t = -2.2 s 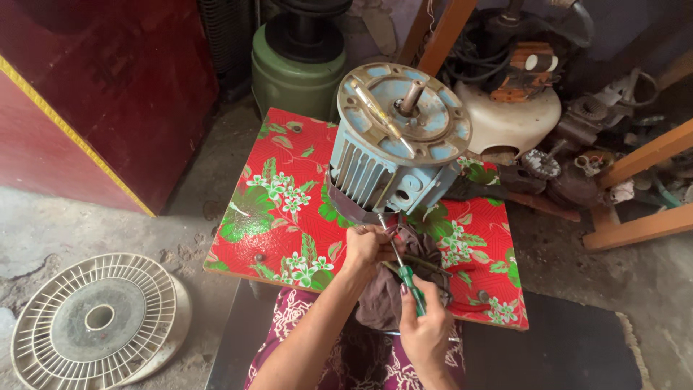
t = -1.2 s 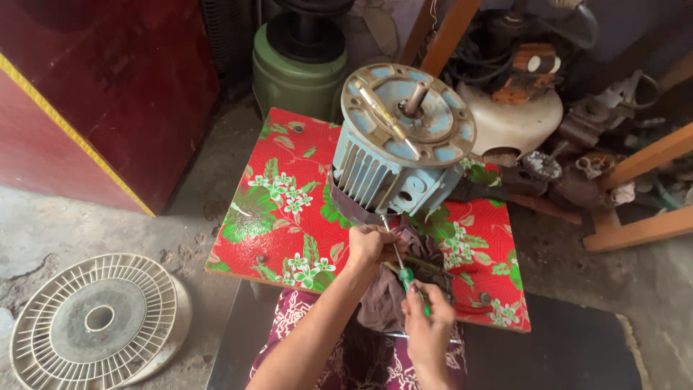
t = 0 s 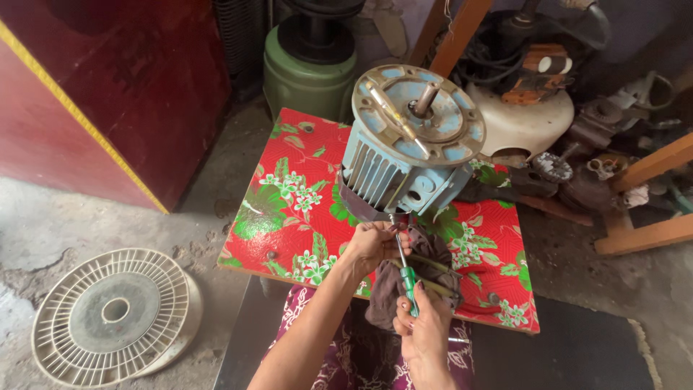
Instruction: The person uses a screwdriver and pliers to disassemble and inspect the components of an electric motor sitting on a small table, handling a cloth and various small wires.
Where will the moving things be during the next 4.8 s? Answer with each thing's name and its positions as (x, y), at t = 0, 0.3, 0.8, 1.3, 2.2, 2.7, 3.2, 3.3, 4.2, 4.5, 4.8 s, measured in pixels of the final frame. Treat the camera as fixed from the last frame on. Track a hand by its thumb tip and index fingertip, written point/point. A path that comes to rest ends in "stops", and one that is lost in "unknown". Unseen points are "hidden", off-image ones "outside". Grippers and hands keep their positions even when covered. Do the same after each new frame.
right hand: (420, 284)/(413, 288) (424, 281)/(415, 290) (417, 283)/(414, 282) (399, 299)/(413, 282) (405, 291)/(408, 282) (416, 289)/(419, 288) (403, 296)/(411, 280) (403, 290)/(410, 281) (419, 287)/(413, 289) (407, 289)/(409, 287) (409, 286)/(412, 284)

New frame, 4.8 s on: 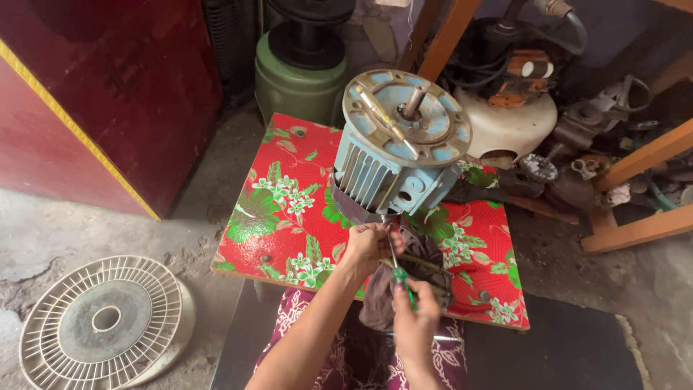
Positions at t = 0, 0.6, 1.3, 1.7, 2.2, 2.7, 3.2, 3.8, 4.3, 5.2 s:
right hand: (400, 286)/(403, 283) (395, 297)/(404, 274) (400, 294)/(418, 281) (402, 281)/(404, 285) (396, 294)/(404, 294) (410, 279)/(402, 284) (404, 285)/(408, 279) (401, 294)/(408, 275) (418, 279)/(412, 284) (402, 297)/(410, 279)

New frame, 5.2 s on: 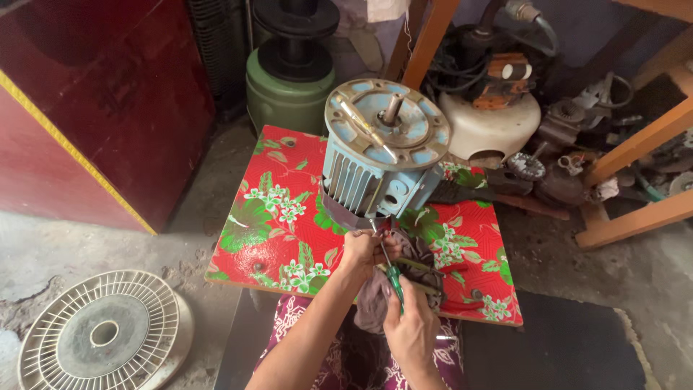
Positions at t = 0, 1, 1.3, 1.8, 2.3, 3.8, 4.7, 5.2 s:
green-handled screwdriver: (391, 270) (407, 100) (421, 114) stops
left hand: (378, 233)/(386, 236) (351, 88)/(337, 61) (334, 106)/(318, 83) (365, 100)/(355, 99) (363, 106)/(356, 99) (360, 105)/(357, 98) (398, 86)/(404, 72) (398, 83)/(399, 79)
right hand: (393, 296)/(400, 279) (417, 110)/(424, 104) (428, 65)/(422, 65) (413, 84)/(411, 81) (397, 109)/(392, 101) (386, 103)/(389, 94) (410, 72)/(410, 69) (408, 84)/(403, 83)

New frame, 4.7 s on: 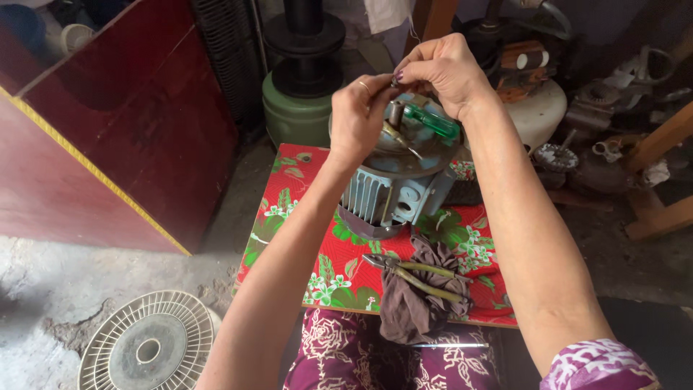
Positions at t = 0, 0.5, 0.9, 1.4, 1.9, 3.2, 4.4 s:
blue electric motor: (392, 173) (392, 173) (392, 173) (392, 173) (392, 173) (389, 167) (377, 174)
small metal screw: (395, 80) (399, 87) (383, 92) (385, 88) (403, 74) hidden hidden
left hand: (390, 91)/(395, 77) (391, 87)/(392, 84) (386, 89)/(381, 90) (372, 76)/(383, 86) (357, 76)/(360, 72) (359, 85)/(358, 85) (356, 92)/(370, 84)
right hand: (402, 75)/(401, 73) (402, 88)/(396, 87) (386, 98)/(386, 88) (388, 92)/(391, 86) (407, 73)/(407, 72) (432, 107)/(438, 109) (442, 122)/(446, 123)

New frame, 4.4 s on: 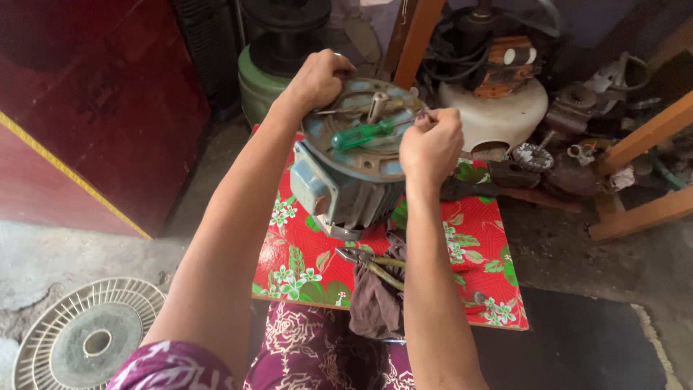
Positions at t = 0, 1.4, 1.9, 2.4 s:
green-handled screwdriver: (379, 129) (379, 129) (379, 129) (358, 130)
blue electric motor: (355, 165) (358, 152) (365, 157) (365, 154)
left hand: (338, 73)/(354, 66) (340, 54)/(347, 64) (347, 87)/(305, 76) (345, 86)/(322, 84)
right hand: (427, 114)/(431, 115) (424, 99)/(444, 90) (436, 85)/(451, 79) (419, 77)/(430, 78)

